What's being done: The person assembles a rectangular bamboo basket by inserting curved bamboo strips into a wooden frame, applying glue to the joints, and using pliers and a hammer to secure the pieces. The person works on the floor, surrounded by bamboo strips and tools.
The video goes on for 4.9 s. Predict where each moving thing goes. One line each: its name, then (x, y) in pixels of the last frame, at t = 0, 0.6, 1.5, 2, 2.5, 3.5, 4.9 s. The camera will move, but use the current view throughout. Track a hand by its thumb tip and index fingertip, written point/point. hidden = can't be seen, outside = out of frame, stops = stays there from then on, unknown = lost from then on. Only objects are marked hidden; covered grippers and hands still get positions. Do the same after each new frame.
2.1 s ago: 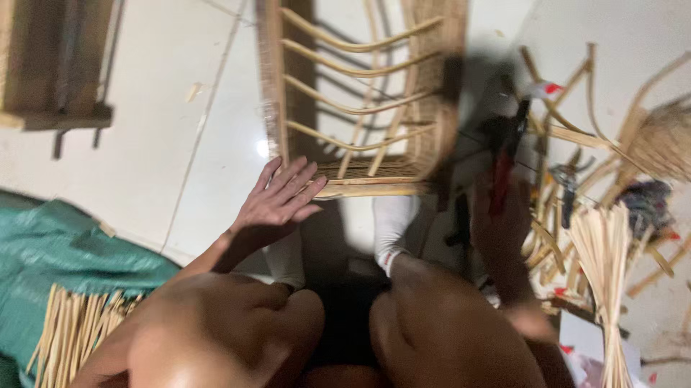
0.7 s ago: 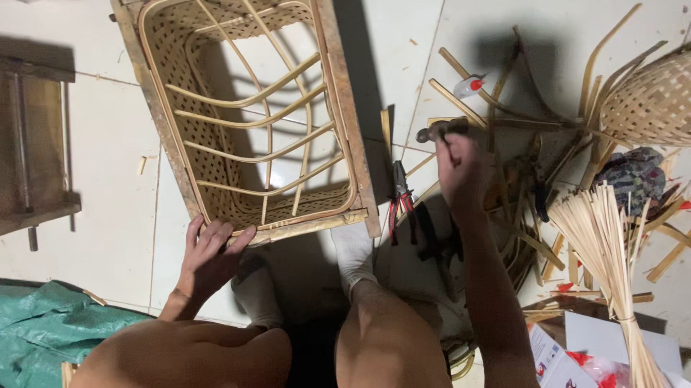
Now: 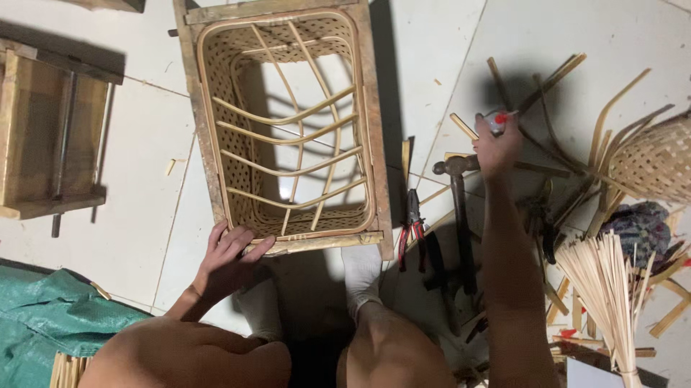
glue bottle with red nozzle: (496, 122) (263, 36) (223, 7) outside (257, 5) (331, 1) (352, 78)
left hand: (259, 262)/(270, 238) (182, 98)/(154, 79) (190, 71)/(169, 49) (187, 70)/(170, 53) (186, 73)/(167, 48) (194, 77)/(178, 50) (193, 111)/(198, 102)
right hand: (480, 118)/(493, 119) (265, 51)/(264, 21) (238, 21)/outside (253, 7)/outside (268, 17)/outside (344, 9)/outside (353, 69)/(354, 91)

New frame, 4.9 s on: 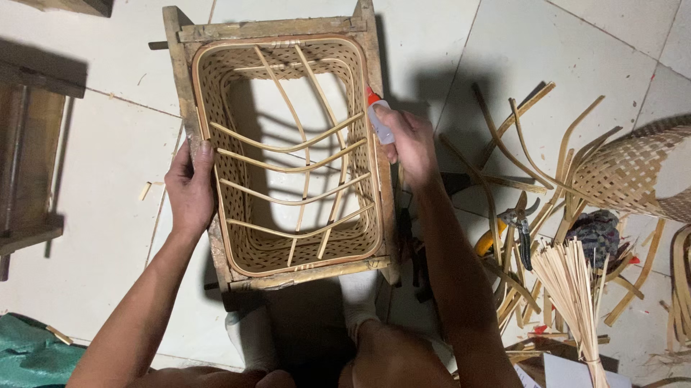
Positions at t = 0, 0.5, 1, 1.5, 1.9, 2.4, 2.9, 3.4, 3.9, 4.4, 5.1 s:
bamboo basket in wooden frame: (287, 156) (289, 159) (287, 160) (285, 163) (288, 163) (290, 170) (292, 168) (296, 167) (297, 172) (298, 169) (303, 167)
glue bottle with red nozzle: (380, 119) (384, 158) (386, 186) (387, 214) (387, 233) (391, 269) (393, 283) (396, 296) (394, 275) (380, 278) (362, 285)
left hand: (206, 148)/(205, 135) (205, 147)/(211, 141) (207, 153)/(214, 144) (206, 158)/(212, 147) (204, 160)/(207, 143) (205, 165)/(205, 147) (225, 243)/(207, 214) (248, 287)/(229, 249) (254, 291)/(232, 249) (254, 289)/(228, 248) (255, 290)/(226, 246)
right hand: (383, 111)/(379, 130) (385, 152)/(382, 170) (390, 182)/(385, 197) (390, 211)/(384, 222) (391, 231)/(387, 244) (392, 264)/(393, 279) (392, 284)/(393, 293) (391, 307)/(396, 291) (399, 287)/(397, 264) (383, 287)/(382, 267) (366, 296)/(363, 276)

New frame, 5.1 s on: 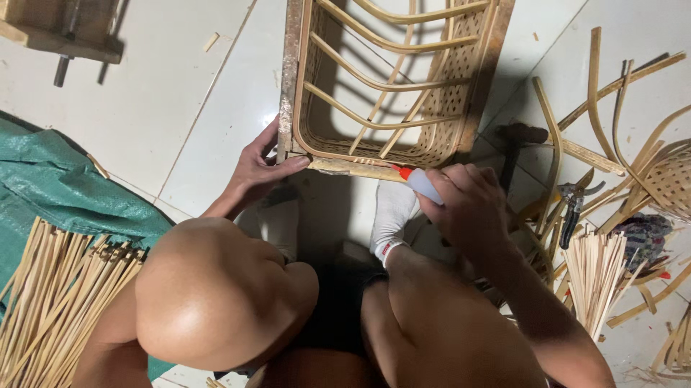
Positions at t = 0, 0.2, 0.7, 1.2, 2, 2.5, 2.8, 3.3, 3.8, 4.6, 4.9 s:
bamboo basket in wooden frame: (394, 52) (397, 48) (398, 47) (399, 45) (400, 38) (400, 33) (397, 32) (395, 32) (396, 34) (391, 25) (390, 25)
glue bottle with red nozzle: (422, 184) (410, 180) (380, 178) (359, 172) (310, 83) (292, 83) (299, 48) (310, 24) outside outside outside
left hand: (304, 163)/(286, 113) (303, 162)/(285, 112) (303, 164)/(282, 110) (301, 164)/(280, 112) (299, 160)/(278, 111) (297, 160)/(278, 110) (297, 160)/(278, 111) (298, 158)/(280, 110) (300, 158)/(282, 109) (299, 149)/(282, 102) (298, 146)/(282, 99)
right hand: (421, 198)/(428, 173) (410, 195)/(417, 169) (380, 192)/(385, 166) (356, 187)/(360, 163) (323, 75)/(306, 64) (303, 75)/(286, 63) (303, 27)/(297, 22) (324, 12)/outside outside outside outside

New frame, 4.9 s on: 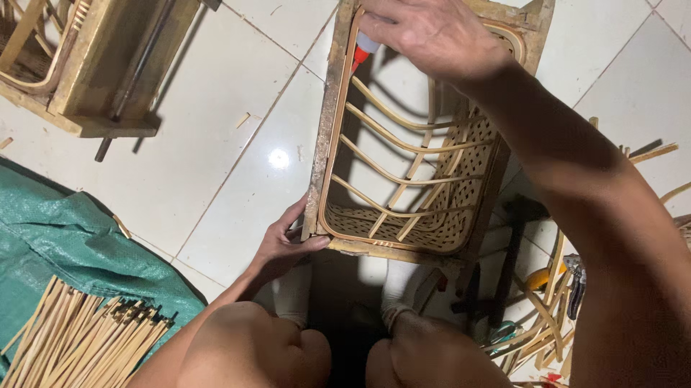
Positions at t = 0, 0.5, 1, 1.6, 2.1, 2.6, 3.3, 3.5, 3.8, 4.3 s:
bamboo basket in wooden frame: (419, 131) (417, 130) (419, 129) (418, 132) (418, 132) (414, 133) (408, 137) (409, 137) (407, 134) (404, 133)
glue bottle with red nozzle: (367, 44) hidden hidden (444, 9) (494, 21) (506, 30) (572, 45) (561, 91) (524, 36) (548, 55)

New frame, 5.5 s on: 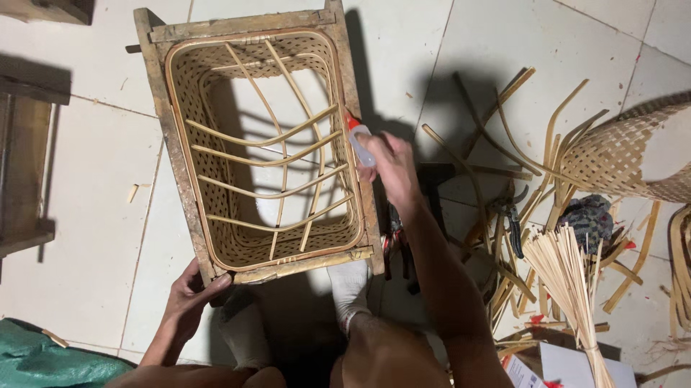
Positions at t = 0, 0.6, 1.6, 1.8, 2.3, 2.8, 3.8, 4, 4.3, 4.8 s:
bamboo basket in wooden frame: (265, 149) (265, 150) (269, 146) (267, 149) (267, 152) (273, 151) (275, 153) (277, 153) (278, 150) (280, 147)
glue bottle with red nozzle: (361, 142) (357, 111) (374, 226) (375, 232) (379, 253) (383, 272) (351, 265) (346, 267) (328, 271) (306, 278)
left hand: (228, 281)/(222, 258) (229, 282)/(219, 255) (229, 281)/(222, 253) (229, 282)/(223, 255) (228, 284)/(223, 255) (230, 282)/(225, 252) (232, 279)/(216, 245) stops
right hand: (365, 136)/(358, 142) (361, 108)/(357, 116) (378, 220)/(374, 228) (379, 229)/(375, 236) (381, 246)/(376, 253) (381, 271)/(379, 269) (360, 274)/(356, 252) (353, 274)/(348, 252) (340, 281)/(333, 258) (318, 285)/(310, 263)

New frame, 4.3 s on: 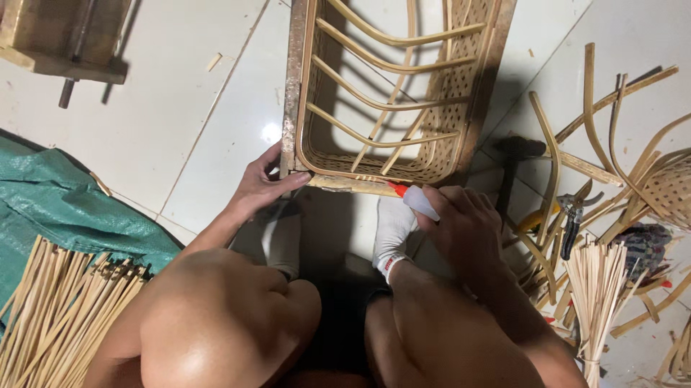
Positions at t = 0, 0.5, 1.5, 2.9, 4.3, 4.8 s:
bamboo basket in wooden frame: (394, 65) (399, 62) (391, 62) outside (408, 68) (401, 67)
glue bottle with red nozzle: (418, 200) (400, 197) (542, 83) hidden (538, 73) (538, 73)
ball-peen hammer: (507, 181) (507, 181) (507, 181) (507, 181) (517, 219) (515, 202)
left hand: (305, 176)/(291, 137) (306, 177)/(289, 135) (281, 116)/(289, 119) outside (295, 208)/(302, 210) (390, 217)/(396, 167)
right hand: (420, 216)/(428, 190) (400, 211)/(404, 185) (537, 88)/(555, 96) outside (504, 252)/(508, 245) (472, 254)/(482, 253)

